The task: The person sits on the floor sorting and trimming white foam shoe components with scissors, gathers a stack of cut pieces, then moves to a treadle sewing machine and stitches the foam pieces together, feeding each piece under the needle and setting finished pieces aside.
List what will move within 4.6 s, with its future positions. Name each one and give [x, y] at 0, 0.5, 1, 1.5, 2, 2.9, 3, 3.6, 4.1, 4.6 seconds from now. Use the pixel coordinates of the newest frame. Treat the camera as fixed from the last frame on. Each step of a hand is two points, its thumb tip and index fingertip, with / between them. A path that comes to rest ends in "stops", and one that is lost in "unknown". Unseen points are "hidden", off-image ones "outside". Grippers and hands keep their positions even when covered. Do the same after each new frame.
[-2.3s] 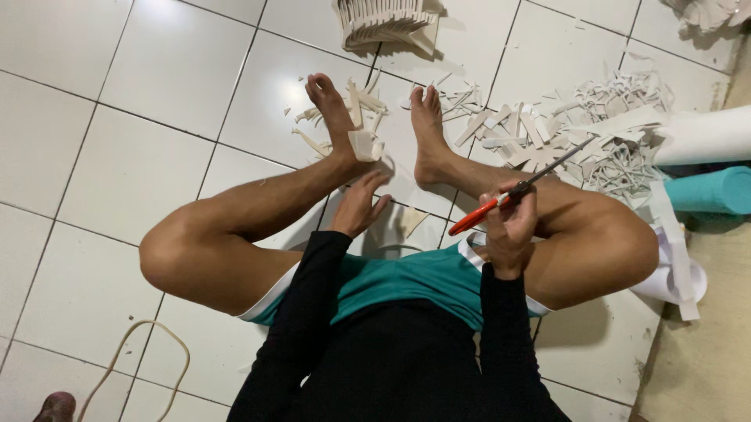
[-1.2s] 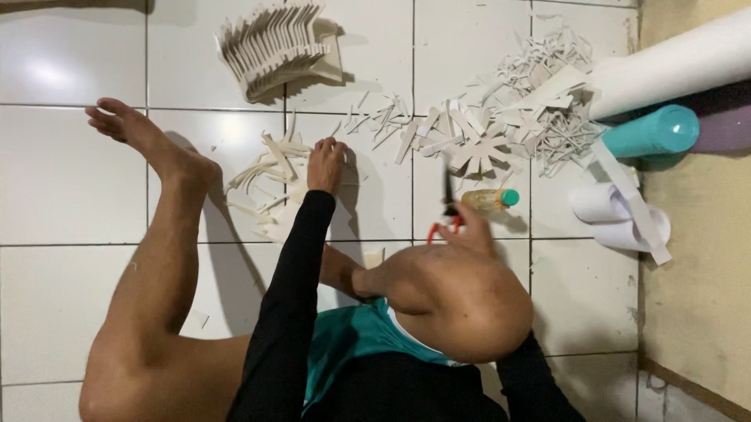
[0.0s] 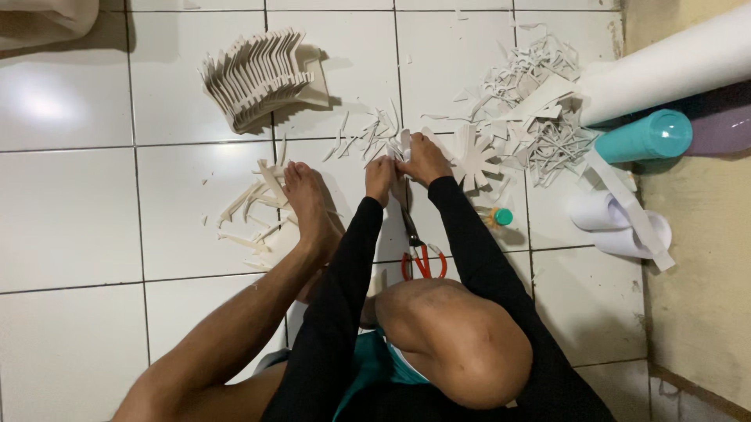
bunch of small white foam strips: [402, 145] [413, 109] [406, 133] [396, 170] [402, 172] [391, 176] [399, 172] [416, 175] [407, 187] [386, 152]
pile of cream foam offcuts: [261, 211] [261, 211] [261, 211] [261, 211] [261, 211] [261, 211] [261, 211] [283, 204] [356, 143] [402, 154]
left hand: [392, 143]/[404, 155] [401, 129]/[402, 118] [402, 220]/[380, 189] [365, 172]/[355, 172] [371, 185]/[373, 174] [363, 169]/[363, 161] [382, 186]/[381, 178] [235, 190]/[212, 176] [368, 146]/[347, 112] [392, 176]/[373, 142]
right hand: [386, 162]/[411, 130] [398, 122]/[415, 103] [395, 144]/[415, 129] [373, 175]/[383, 169] [380, 170]/[395, 167] [375, 165]/[365, 170] [380, 162]/[370, 162] [403, 174]/[400, 173] [392, 194]/[389, 191] [377, 178]/[386, 149]

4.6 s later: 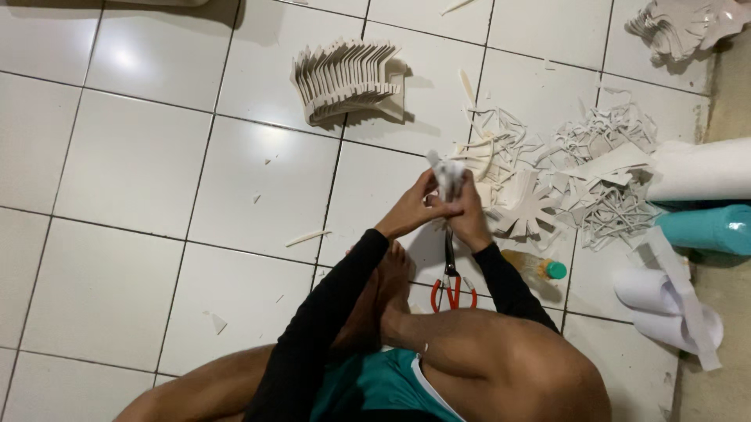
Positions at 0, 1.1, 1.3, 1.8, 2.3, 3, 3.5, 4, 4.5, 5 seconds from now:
red-handled scissors: [452, 275] [452, 275] [452, 275] [452, 275] [452, 275] [480, 264] [444, 258] [423, 206] [433, 210] [433, 210]
bunch of small white foam strips: [447, 178] [383, 199] [369, 198] [397, 209] [440, 274] [413, 232] [297, 126] [309, 103] [379, 163] [369, 163]
single white foam strip: hidden [428, 298] [415, 292] [424, 230] [437, 262] hidden hidden hidden hidden hidden
left hand: [450, 203]/[437, 165] [404, 216]/[405, 215] [392, 208]/[387, 215] [413, 215]/[415, 226] [458, 289]/[464, 283] [437, 243]/[436, 246] [325, 123]/[325, 133] [329, 109]/[318, 108] [387, 177]/[364, 148] [533, 215]/[508, 196]
right hand: [432, 200]/[448, 175] [432, 261]/[444, 240] [418, 314]/[425, 285] [435, 246]/[427, 237] [438, 251]/[428, 228] [458, 244]/[474, 230] [439, 257]/[449, 247] [414, 197]/[423, 191] [473, 221]/[489, 206] [540, 204]/[538, 211]

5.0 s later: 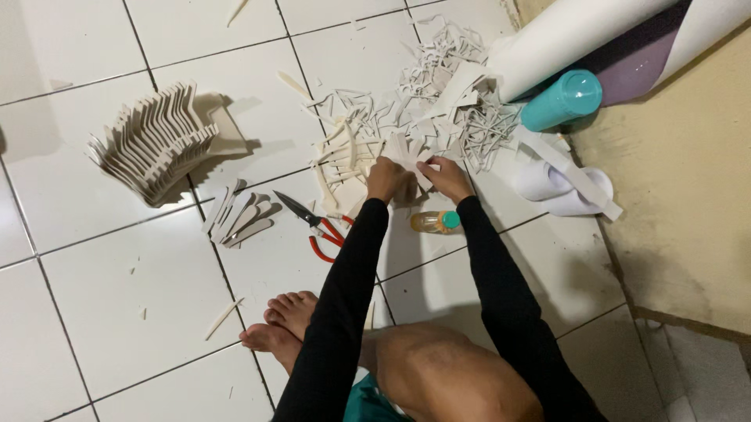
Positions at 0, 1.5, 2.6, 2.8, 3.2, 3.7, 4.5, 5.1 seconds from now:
bunch of small white foam strips: [238, 215] [238, 215] [238, 215] [238, 215] [238, 215] [238, 215] [238, 215] [252, 191]
star-shaped fanned stack of foam strips: [407, 159] [283, 285] [291, 285] [289, 285] [290, 286] [293, 286] [417, 123] [418, 164]
left hand: [417, 168]/[388, 162] [267, 292]/[302, 249] [281, 291]/[306, 258] [279, 294]/[304, 258] [281, 296]/[305, 261] [286, 296]/[308, 263] [240, 214]/[220, 197] [244, 198]/[222, 189]
right hand: [414, 157]/[419, 162] [296, 297]/[283, 272] [307, 308]/[286, 287] [310, 307]/[283, 285] [313, 310]/[284, 292] [311, 313]/[277, 296] [446, 127]/[443, 121] [356, 209]/[354, 194]

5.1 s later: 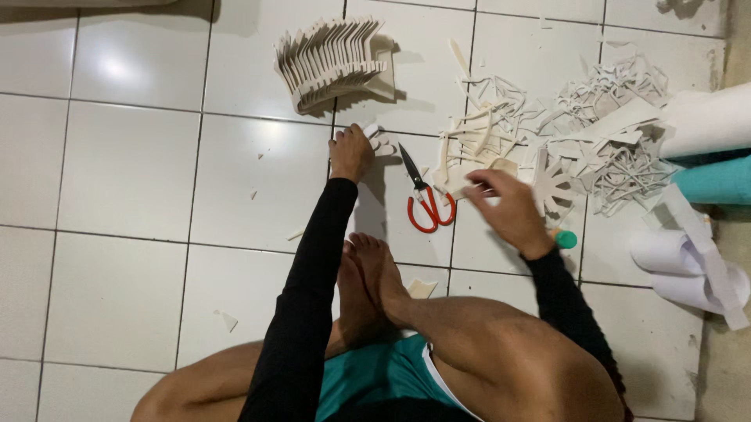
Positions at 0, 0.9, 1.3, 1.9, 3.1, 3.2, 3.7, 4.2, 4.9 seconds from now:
red-handled scissors: [422, 191] [430, 57] [352, 41] outside hidden hidden hidden hidden hidden
large curved stack of foam shoe pieces: [333, 64] [334, 72] [326, 70] outside hidden hidden hidden hidden hidden
bunch of small white foam strips: [375, 141] [260, 79] [287, 77] [190, 24] hidden hidden hidden hidden hidden
left hand: [368, 143]/[355, 127] [283, 83]/[281, 92] [308, 83]/[309, 93] [218, 19]/[224, 31] unknown
right hand: [473, 193]/[477, 179] [416, 79]/[428, 79] [345, 65]/[352, 52] outside unknown

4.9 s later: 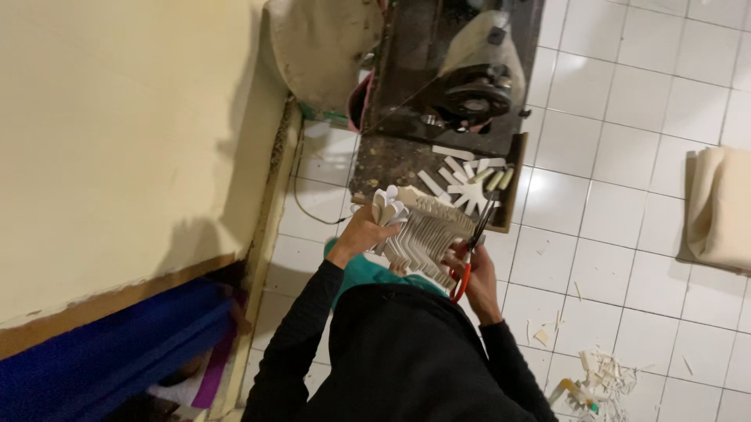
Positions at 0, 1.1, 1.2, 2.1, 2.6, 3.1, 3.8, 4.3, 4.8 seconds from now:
red-handled scissors: [472, 252] [413, 29] [426, 12] outside outside outside [426, 95] [425, 216] [423, 200]
large curved stack of foam shoe pieces: [427, 237] [399, 36] [412, 23] outside outside outside stops
bunch of small white foam strips: [388, 207] outside outside outside outside outside [445, 69] [445, 207] [439, 187]
left hand: [397, 227]/[395, 214] outside outside outside outside outside [439, 82]/[444, 86] [435, 222]/[445, 204] [414, 172]/[429, 160]
right hand: [449, 255]/[455, 247] [399, 51]/[410, 47] [413, 29]/[423, 28] outside outside outside [417, 110]/[432, 111] [423, 214]/[432, 221] [414, 195]/[425, 209]

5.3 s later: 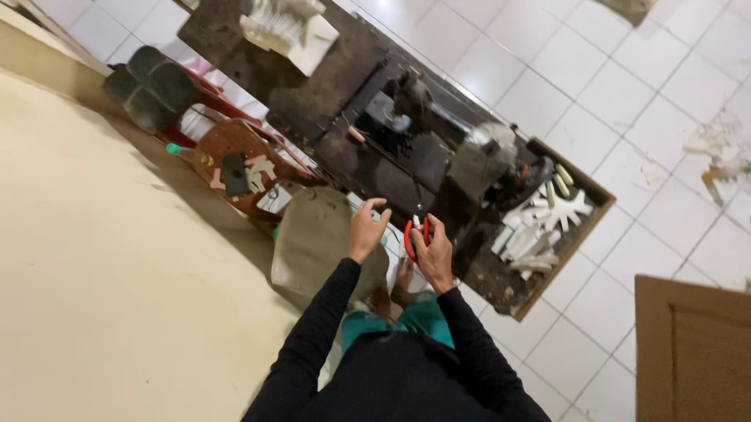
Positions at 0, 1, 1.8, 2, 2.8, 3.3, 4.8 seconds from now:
red-handled scissors: [418, 225] [425, 188] stops
large curved stack of foam shoe pieces: [287, 28] [287, 28] [287, 28] [287, 28] [322, 37] [311, 36] [304, 36]
left hand: [390, 207]/[384, 198] [401, 163]/[382, 131] [396, 170]/[383, 144] [384, 167]/[378, 139] [284, 8]/[300, 10] outside [276, 69]/[272, 56]
right hand: [415, 228]/[431, 213] [373, 200]/[404, 166] [360, 193]/[385, 169] [365, 190]/[393, 169] [326, 88]/[346, 53] [313, 95]/[341, 58] [318, 134]/[334, 112]

